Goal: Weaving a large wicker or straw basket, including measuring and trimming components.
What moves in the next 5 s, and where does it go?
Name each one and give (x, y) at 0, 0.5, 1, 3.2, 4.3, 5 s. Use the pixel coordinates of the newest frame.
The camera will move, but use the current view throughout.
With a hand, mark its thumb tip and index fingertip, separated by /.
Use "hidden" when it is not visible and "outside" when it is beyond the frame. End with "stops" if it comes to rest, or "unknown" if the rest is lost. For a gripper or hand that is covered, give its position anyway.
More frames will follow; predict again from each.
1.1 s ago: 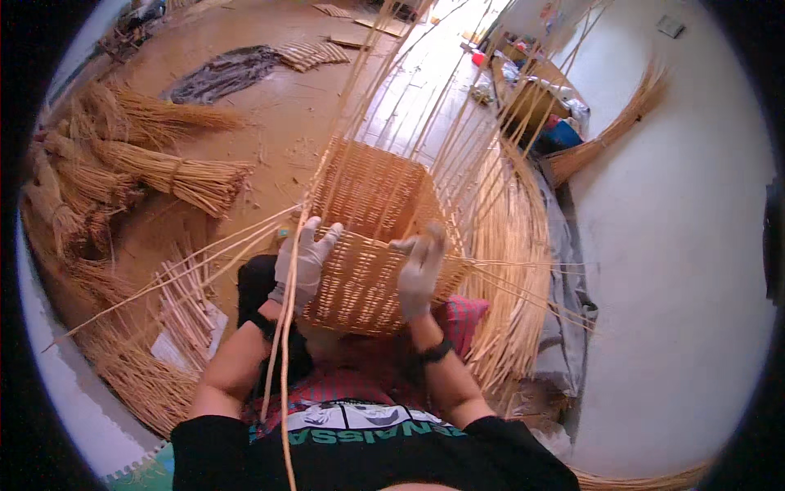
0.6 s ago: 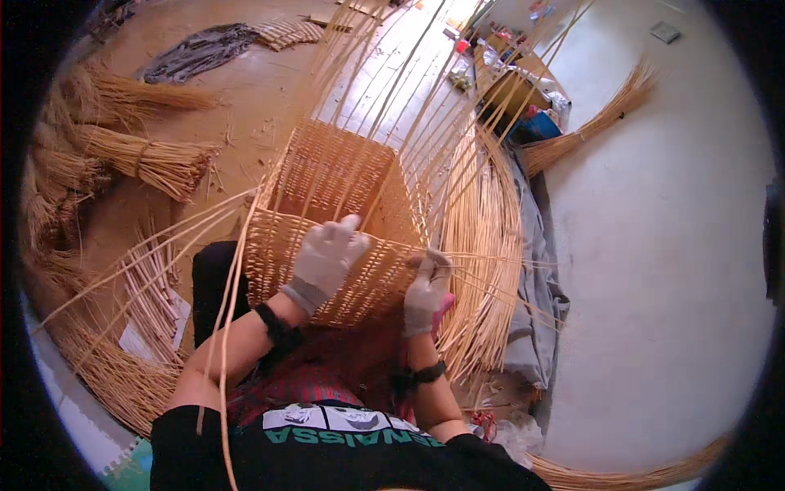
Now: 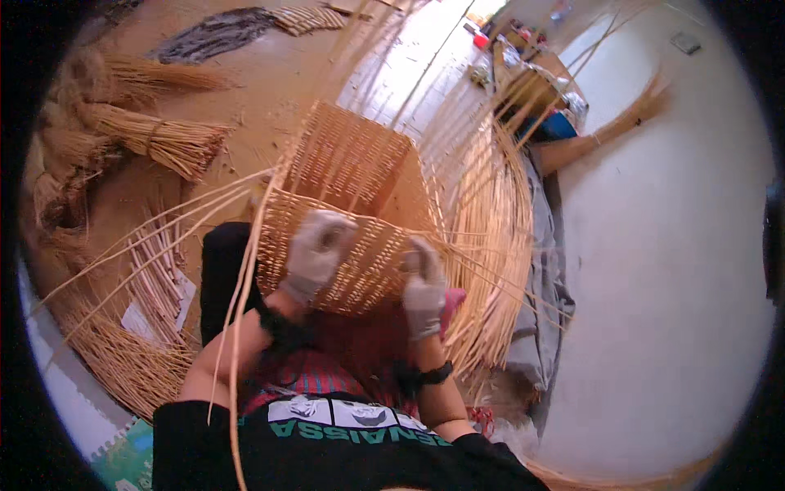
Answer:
left hand: (347, 229)/(345, 216) (284, 214)/(263, 194) (299, 177)/(293, 168) (257, 208)/(263, 182) (306, 197)/(310, 181) (345, 233)/(373, 203)
right hand: (412, 255)/(411, 241) (283, 266)/(283, 244) (332, 105)/(358, 64) (305, 140)/(291, 135) (377, 219)/(374, 211) (410, 170)/(435, 145)

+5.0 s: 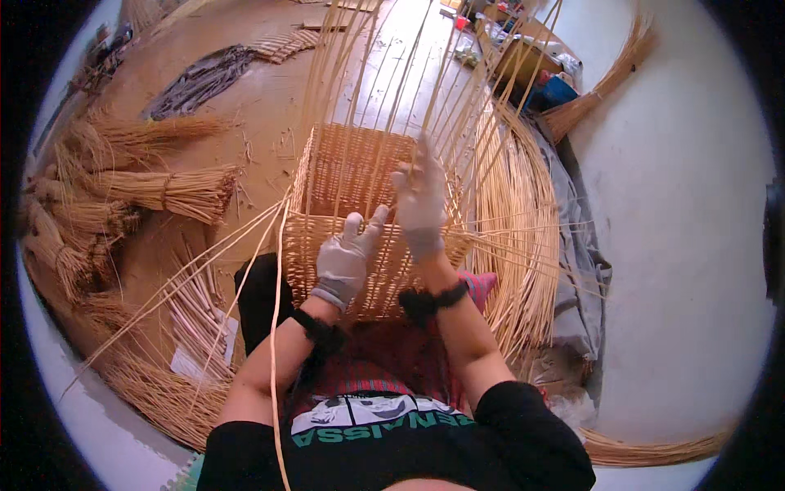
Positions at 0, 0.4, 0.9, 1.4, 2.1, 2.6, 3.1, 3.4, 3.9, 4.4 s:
woven wicker basket: (365, 223) (364, 222) (350, 216) (361, 220) (361, 222) (369, 222) (368, 221) (369, 222) (365, 223) (363, 220)
long thick wicker strand: (273, 344) (273, 344) (273, 344) (273, 344) (273, 344) (279, 340) (407, 224) hidden hidden hidden
left hand: (362, 245)/(381, 211) (310, 233)/(302, 222) (297, 224)/(277, 206) (303, 203)/(293, 195) (344, 244)/(351, 210) (299, 226)/(290, 204) (303, 246)/(286, 218) (319, 247)/(320, 201) (300, 232)/(311, 192) (290, 233)/(271, 211)
right hand: (408, 171)/(426, 141) (361, 281)/(344, 269) (316, 281)/(304, 266) (318, 145)/(341, 102) (386, 175)/(397, 137) (282, 321)/(273, 304) (382, 218)/(385, 219) (338, 148)/(339, 117) (346, 118)/(361, 71) (286, 292)/(274, 272)

